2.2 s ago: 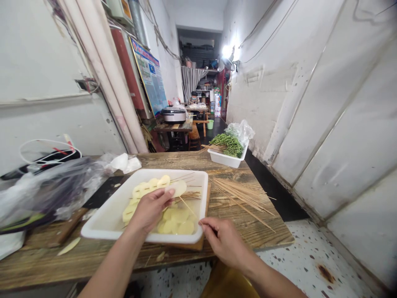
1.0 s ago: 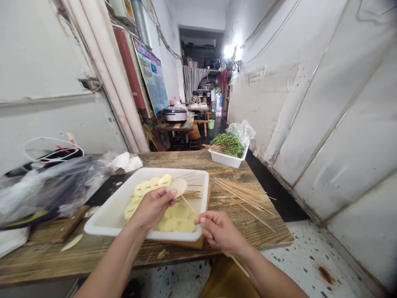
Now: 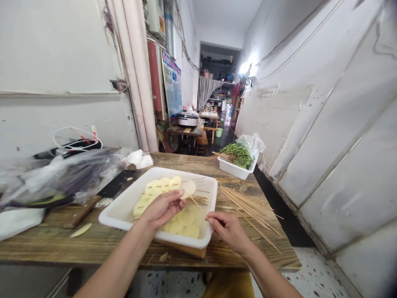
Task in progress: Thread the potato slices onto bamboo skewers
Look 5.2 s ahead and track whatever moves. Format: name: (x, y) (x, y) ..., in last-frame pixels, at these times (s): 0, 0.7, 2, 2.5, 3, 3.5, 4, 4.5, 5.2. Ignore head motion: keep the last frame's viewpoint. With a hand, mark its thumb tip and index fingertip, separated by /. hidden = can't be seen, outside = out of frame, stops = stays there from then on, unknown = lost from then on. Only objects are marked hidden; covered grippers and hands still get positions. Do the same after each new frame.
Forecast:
bamboo skewer: (206, 216) (205, 217) (210, 201) (222, 206) (221, 225) (220, 226) (219, 229) (216, 230) (212, 230)
potato slice: (188, 189) (186, 188) (204, 193) (217, 198) (212, 214) (212, 215) (210, 219) (206, 217) (203, 219)
potato slice: hidden hidden hidden hidden (190, 196) (185, 189) (184, 187) (191, 192) (184, 190)
left hand: (185, 194)/(184, 193) (182, 191)/(180, 190) (194, 200)/(196, 199) (184, 231)/(188, 218) (191, 195)/(187, 200) (189, 192)/(186, 191) (184, 190)/(182, 195) (187, 194)/(183, 203) (184, 192)/(181, 197)
right hand: (209, 218)/(204, 222) (208, 220)/(204, 228) (219, 216)/(213, 216) (232, 223)/(225, 221) (231, 236)/(224, 240) (231, 238)/(223, 242) (230, 241)/(222, 243) (225, 239)/(219, 250) (222, 245)/(211, 240)

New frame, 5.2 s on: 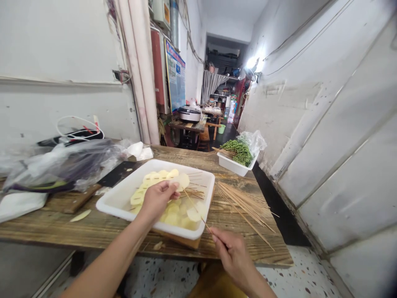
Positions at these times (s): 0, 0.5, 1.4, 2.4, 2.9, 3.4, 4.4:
bamboo skewer: (205, 223) (207, 218) (204, 211) (199, 203) (204, 198) (218, 197) (209, 212)
potato slice: (197, 212) (200, 211) (198, 205) (192, 195) (197, 189) (215, 189) (204, 208)
potato slice: (181, 183) (181, 183) (179, 183) (183, 185) (191, 181) (210, 180) (197, 199)
left hand: (180, 184)/(177, 190) (178, 186)/(175, 187) (179, 186)/(175, 189) (182, 188)/(177, 194) (179, 183)/(179, 184) (187, 228)/(195, 222) (181, 176)/(179, 177)
right hand: (214, 237)/(204, 232) (217, 231)/(208, 227) (215, 222)/(207, 220) (208, 211)/(201, 216) (212, 208)/(203, 207) (226, 211)/(219, 207) (221, 226)/(215, 225)

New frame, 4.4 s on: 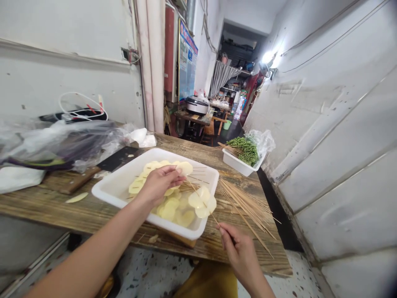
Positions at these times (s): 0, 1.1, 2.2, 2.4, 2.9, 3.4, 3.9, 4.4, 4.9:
bamboo skewer: (211, 213) (212, 214) (208, 207) (207, 208) (204, 203) (218, 200) (214, 200) (208, 202) (208, 202)
potato slice: (206, 207) (205, 204) (203, 199) (202, 199) (199, 194) (216, 190) (211, 186) (208, 191) (207, 197)
potato slice: (199, 197) (199, 194) (197, 190) (195, 189) (194, 184) (213, 179) (208, 177) (203, 179) (203, 178)
potato slice: (185, 169) (188, 173) (187, 173) (187, 173) (188, 173) (208, 166) (206, 164) (200, 165) (197, 162)
left hand: (185, 171)/(183, 171) (185, 172)/(184, 172) (183, 172)/(181, 176) (184, 173)/(182, 177) (183, 171)/(181, 176) (196, 212)/(196, 214) (207, 188)/(209, 184) (215, 191)/(214, 192) (205, 174)/(209, 173)
right hand: (223, 230)/(216, 227) (220, 227)/(211, 227) (216, 223)/(208, 220) (215, 222)/(206, 220) (214, 217)/(206, 213) (224, 216)/(216, 212) (219, 211)/(211, 210) (213, 216)/(205, 214) (213, 216)/(205, 213)

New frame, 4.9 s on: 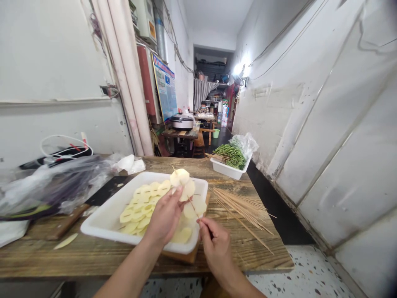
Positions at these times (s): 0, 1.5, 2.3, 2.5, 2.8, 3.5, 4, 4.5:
potato slice: (194, 208) (192, 210) (193, 214) (192, 213) (193, 212) (192, 215) (194, 221) (196, 217)
potato slice: (187, 190) (185, 195) (189, 199) (188, 198) (189, 199) (188, 201) (192, 205) (193, 204)
potato slice: (180, 177) (172, 179) (179, 182) (177, 182) (177, 184) (175, 185) (179, 185) (178, 187)
left hand: (185, 187)/(191, 184) (191, 195)/(191, 194) (193, 198)/(196, 195) (190, 194)/(191, 187) (194, 196)/(195, 191) (192, 198)/(196, 195) (196, 203)/(201, 201) (195, 201)/(199, 200)
right hand: (202, 224)/(194, 224) (197, 217)/(197, 215) (200, 218)/(198, 217) (199, 231)/(192, 239) (203, 230)/(193, 226) (199, 228)/(193, 237) (201, 209)/(201, 223) (201, 227)/(200, 241)

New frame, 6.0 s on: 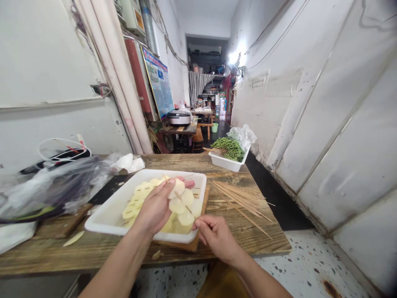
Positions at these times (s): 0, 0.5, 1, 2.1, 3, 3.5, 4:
bamboo skewer: (192, 214) (197, 201) (207, 200) (222, 197) stops
potato slice: (190, 213) (197, 201) (207, 199) (221, 196) stops
potato slice: (182, 201) (190, 190) (202, 188) (217, 185) (218, 187) stops
potato slice: (176, 188) (184, 181) (198, 179) (214, 176) (214, 177) stops
left hand: (179, 180)/(183, 179) (174, 183)/(185, 183) (182, 231)/(188, 225) (161, 224)/(166, 218) (169, 210)/(174, 207) (171, 227)/(172, 232) (174, 230)/(181, 222)
right hand: (196, 221)/(193, 235) (202, 211)/(197, 220) (210, 208)/(206, 215) (222, 205)/(219, 209) (224, 205)/(220, 209) stops

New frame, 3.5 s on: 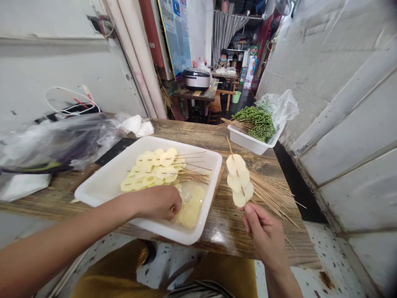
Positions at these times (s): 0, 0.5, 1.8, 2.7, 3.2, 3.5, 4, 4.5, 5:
bamboo skewer: (244, 195) (243, 194) (208, 226) (204, 228) (203, 226) (203, 225) (200, 222) (200, 218) (201, 217)
potato slice: (243, 195) (242, 195) (207, 225) (202, 226) (203, 226) (201, 224) (198, 221) (199, 218) (201, 218)
potato slice: (239, 179) (238, 179) (195, 208) (191, 210) (192, 209) (190, 207) (187, 205) stops
potato slice: (236, 165) (236, 165) (188, 197) (184, 198) (185, 197) (184, 195) (181, 192) stops
potato slice: hidden hidden (167, 169) (167, 171) (167, 170) (167, 171) (164, 171) (162, 171) (160, 175)
left hand: (172, 214)/(173, 219) (175, 218)/(185, 207) (162, 167)/(162, 165) (162, 171)/(160, 168) (162, 171)/(161, 168) (163, 171)/(162, 169) (157, 167)/(159, 168) (152, 168)/(154, 168) (152, 170)/(156, 170)
right hand: (245, 208)/(238, 209) (245, 209)/(237, 210) (218, 245)/(213, 257) (213, 247)/(209, 260) (213, 245)/(209, 260) (211, 244)/(207, 258) (210, 242)/(205, 254) (210, 242)/(203, 248) (211, 239)/(205, 245)

